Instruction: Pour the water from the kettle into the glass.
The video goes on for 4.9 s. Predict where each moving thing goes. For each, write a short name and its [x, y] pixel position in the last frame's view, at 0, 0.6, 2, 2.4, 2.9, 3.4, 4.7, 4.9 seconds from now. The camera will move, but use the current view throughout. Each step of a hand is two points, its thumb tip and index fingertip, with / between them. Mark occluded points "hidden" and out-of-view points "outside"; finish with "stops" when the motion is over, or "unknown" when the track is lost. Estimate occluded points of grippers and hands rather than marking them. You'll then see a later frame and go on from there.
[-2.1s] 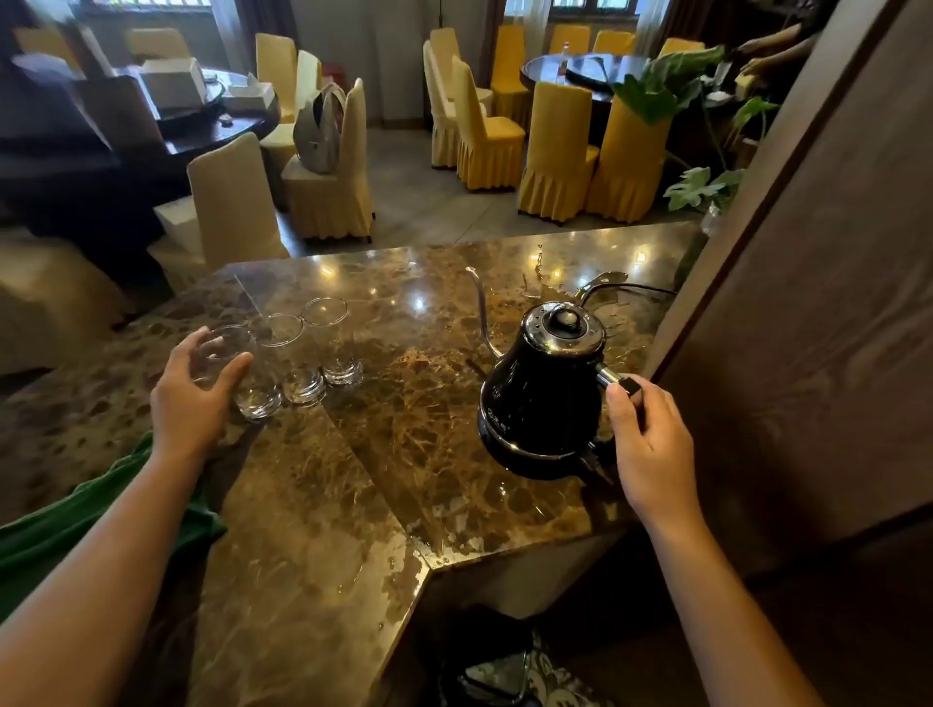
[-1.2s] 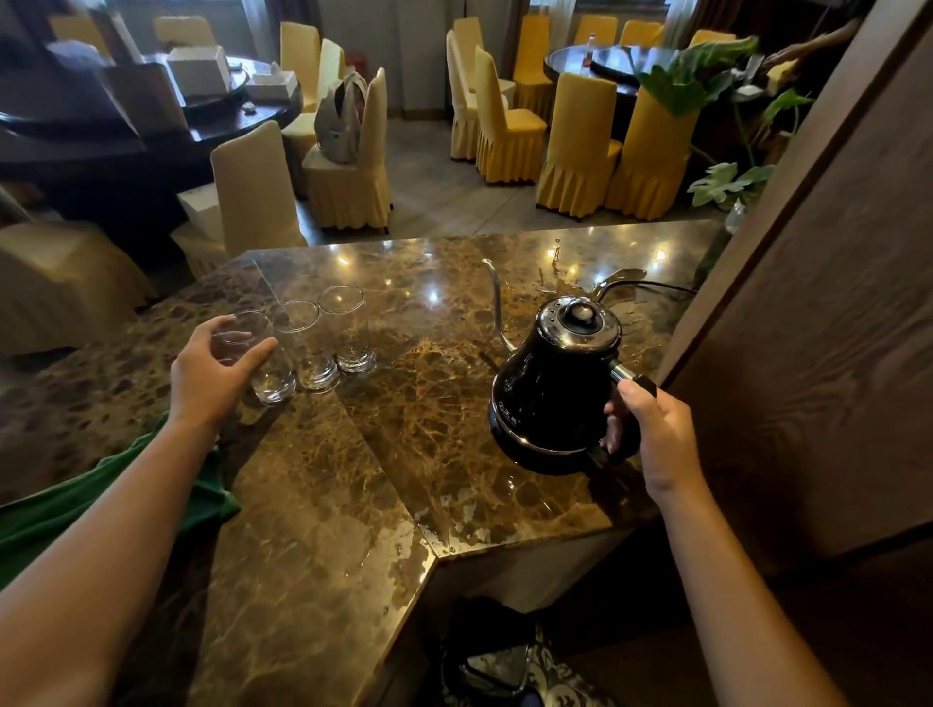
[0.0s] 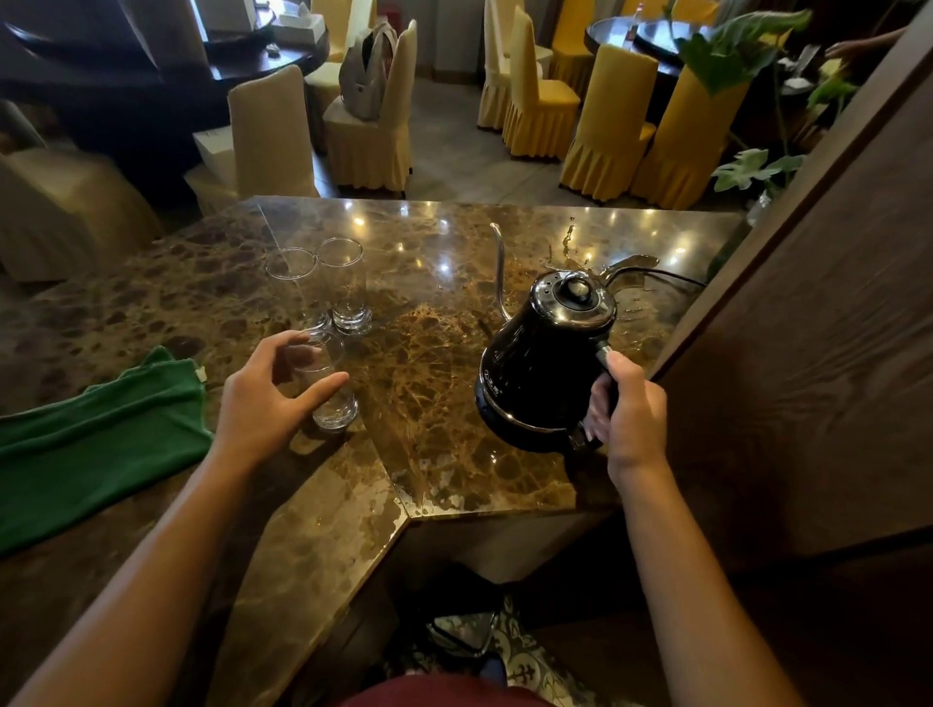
black gooseneck kettle: [547, 357] [524, 315] [432, 372] [432, 372] [433, 372] [439, 374] [435, 397] [431, 393]
clear drinking glass: [324, 383] [317, 387] [292, 383] stops
left hand: [343, 385]/[317, 336] [348, 385]/[320, 346] [319, 382]/[291, 345] stops
right hand: [606, 351]/[602, 406] [604, 285]/[609, 356] [442, 291]/[518, 344] [441, 286]/[513, 335] [446, 280]/[502, 342] [454, 289]/[511, 350] [450, 340]/[523, 386] [441, 335]/[516, 379]

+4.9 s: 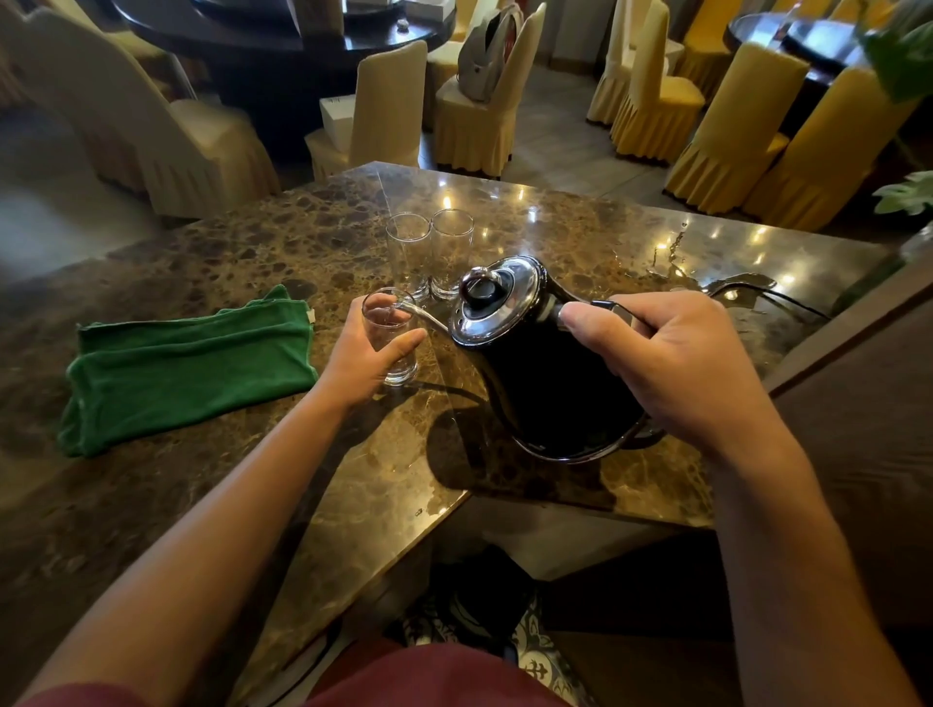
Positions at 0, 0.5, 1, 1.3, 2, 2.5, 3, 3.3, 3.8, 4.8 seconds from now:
black gooseneck kettle: [545, 364] [541, 353] [539, 387] [532, 380] [532, 365] [557, 356] [599, 354] [606, 359] [603, 349] [583, 379]
clear drinking glass: [392, 337] [392, 338] [392, 338] [389, 335] [331, 262] stops
clear drinking glass: [411, 255] [411, 255] [411, 255] [411, 255] [411, 255] [411, 255] [411, 255] [409, 259] [405, 290] [412, 334]
left hand: [419, 339]/[395, 304] [419, 337]/[395, 304] [415, 341]/[396, 303] [413, 332]/[397, 300] [357, 245]/[328, 230] [368, 258]/[301, 217] [451, 282]/[373, 222] [438, 238]/[364, 214] [430, 272]/[400, 249] [438, 339]/[419, 302]
right hand: [573, 309]/[631, 368] [570, 294]/[623, 352] [612, 325]/[627, 387] [628, 331]/[625, 389] [632, 328]/[594, 355] [662, 324]/[629, 358] [707, 327]/[659, 349] [705, 334]/[664, 358] [710, 326]/[659, 351] [674, 314]/[681, 401]

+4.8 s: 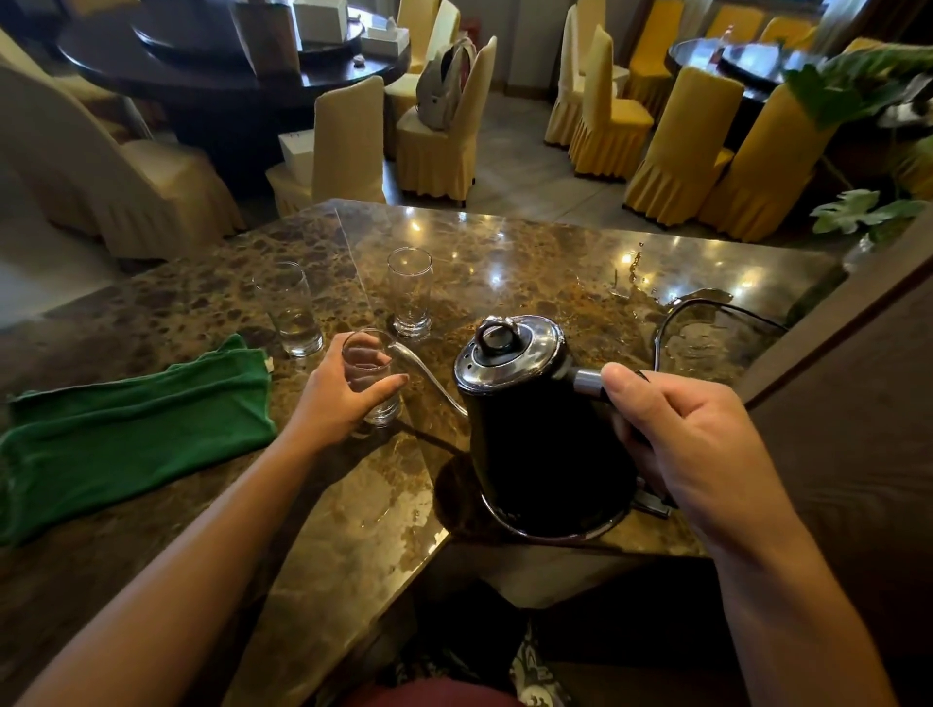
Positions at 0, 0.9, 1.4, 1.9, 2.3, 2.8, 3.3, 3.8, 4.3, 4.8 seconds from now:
black gooseneck kettle: [539, 433] [522, 400] [522, 399] [523, 403] [519, 421] [510, 436] [546, 419] [554, 432] [550, 433] [560, 433]
clear drinking glass: [373, 379] [372, 375] [373, 375] [372, 375] [372, 376] [372, 376] [353, 317] [356, 295] stops
left hand: [400, 383]/[379, 345] [394, 386]/[377, 344] [396, 385]/[379, 345] [396, 384]/[379, 343] [395, 382]/[377, 343] [395, 382]/[376, 344] [382, 304]/[350, 286] [384, 279]/[348, 262] [383, 279]/[346, 279] [406, 344]/[353, 306]
right hand: [622, 366]/[641, 447] [559, 339]/[612, 404] [545, 348]/[606, 409] [539, 358]/[608, 415] [568, 374]/[613, 433] [599, 390]/[574, 430] [649, 392]/[631, 450] [660, 410]/[643, 466] [647, 408]/[638, 460] [661, 406]/[638, 451]

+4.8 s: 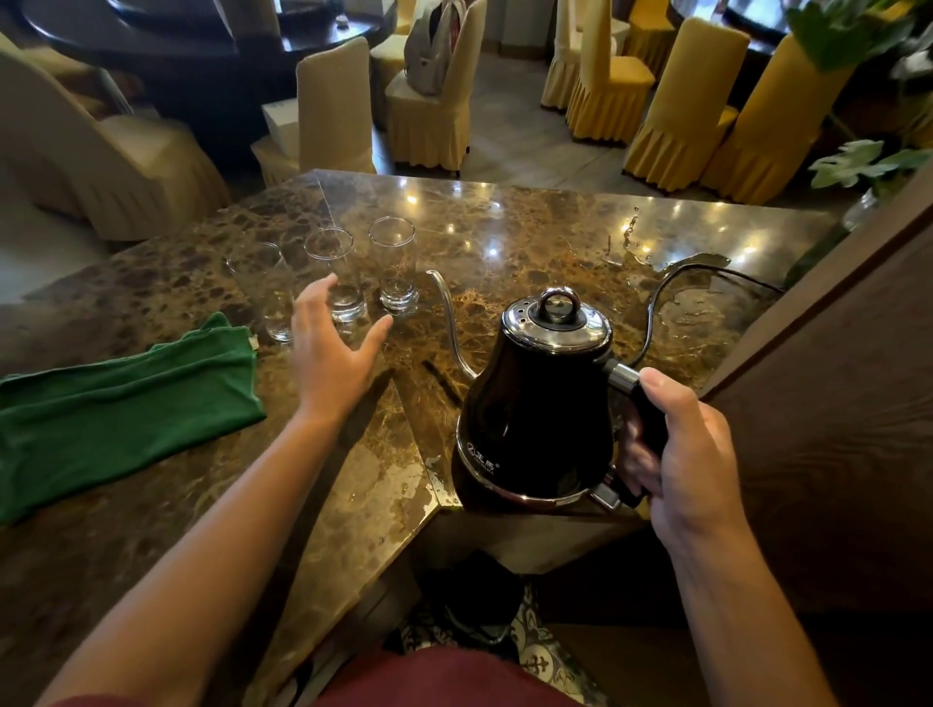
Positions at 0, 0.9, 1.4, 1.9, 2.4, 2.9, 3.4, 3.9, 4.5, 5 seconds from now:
black gooseneck kettle: [542, 402] [568, 408] [558, 397] [561, 392] [561, 384] [556, 381] [553, 378] [552, 377] [552, 377] [560, 387]
clear drinking glass: [395, 265] [393, 251] [420, 332] stops
left hand: [390, 317]/[334, 279] [423, 235]/[373, 223] [444, 333]/[414, 297] [436, 342]/[413, 303] stops
right hand: [645, 371]/[622, 419] [673, 382]/[657, 445] [656, 363]/[644, 426] [645, 329]/[661, 410] [610, 309]/[654, 390] [595, 308]/[642, 391] [583, 308]/[638, 391] [577, 322]/[643, 394] [573, 327]/[646, 396] [617, 323]/[656, 404]

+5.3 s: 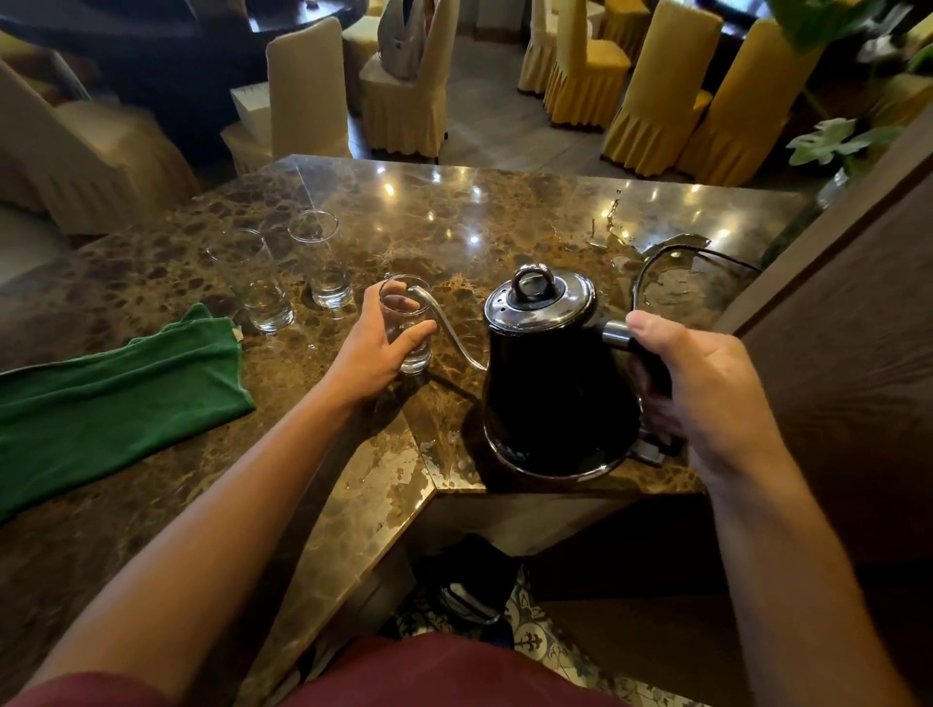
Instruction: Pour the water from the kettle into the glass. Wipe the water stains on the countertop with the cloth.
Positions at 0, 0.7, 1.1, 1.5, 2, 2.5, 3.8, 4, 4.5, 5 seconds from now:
black gooseneck kettle: [554, 379] [569, 389] [559, 394] [570, 382] [616, 315] [587, 316] [598, 338] [596, 336] [572, 356] [572, 356]
clear drinking glass: [408, 324] [401, 260] stops
left hand: [426, 328]/[403, 289] [428, 246]/[391, 225] [426, 251]/[391, 228] [426, 268]/[379, 244] [441, 366]/[408, 323] [439, 365]/[408, 323] [435, 364]/[406, 323] [435, 364]/[406, 323] [429, 368]/[409, 335] [228, 452]/[194, 418]
right hand: [634, 312]/[639, 390] [702, 354]/[676, 424] [691, 366]/[663, 426] [714, 362]/[681, 424] [744, 299]/[708, 364] [679, 290]/[651, 345] [685, 332]/[650, 386] [686, 333]/[653, 383] [670, 318]/[683, 302] [401, 391]/[387, 351]

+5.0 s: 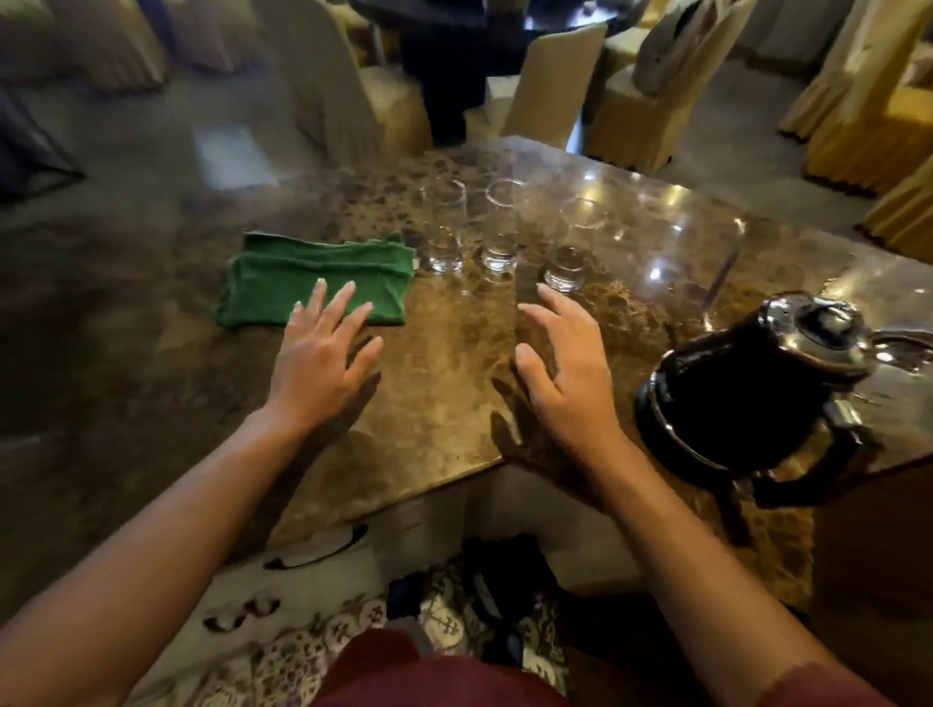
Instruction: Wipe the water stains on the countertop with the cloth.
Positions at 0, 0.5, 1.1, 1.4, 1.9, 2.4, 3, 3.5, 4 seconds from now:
green cloth: [318, 280] [318, 280] [327, 288] [322, 283] [311, 299] [261, 314] [128, 447] outside outside
left hand: [375, 341]/[364, 308] [278, 267]/[260, 237] [299, 263]/[286, 236] [295, 263]/[276, 232] [284, 266]/[268, 265] [197, 271]/[208, 274] [83, 489]/[105, 437] outside outside
right hand: [522, 348]/[524, 312] [373, 271]/[388, 249] [349, 261]/[380, 237] [346, 271]/[365, 254] [342, 265]/[358, 270] [264, 234]/[262, 252] outside/[70, 402] outside outside

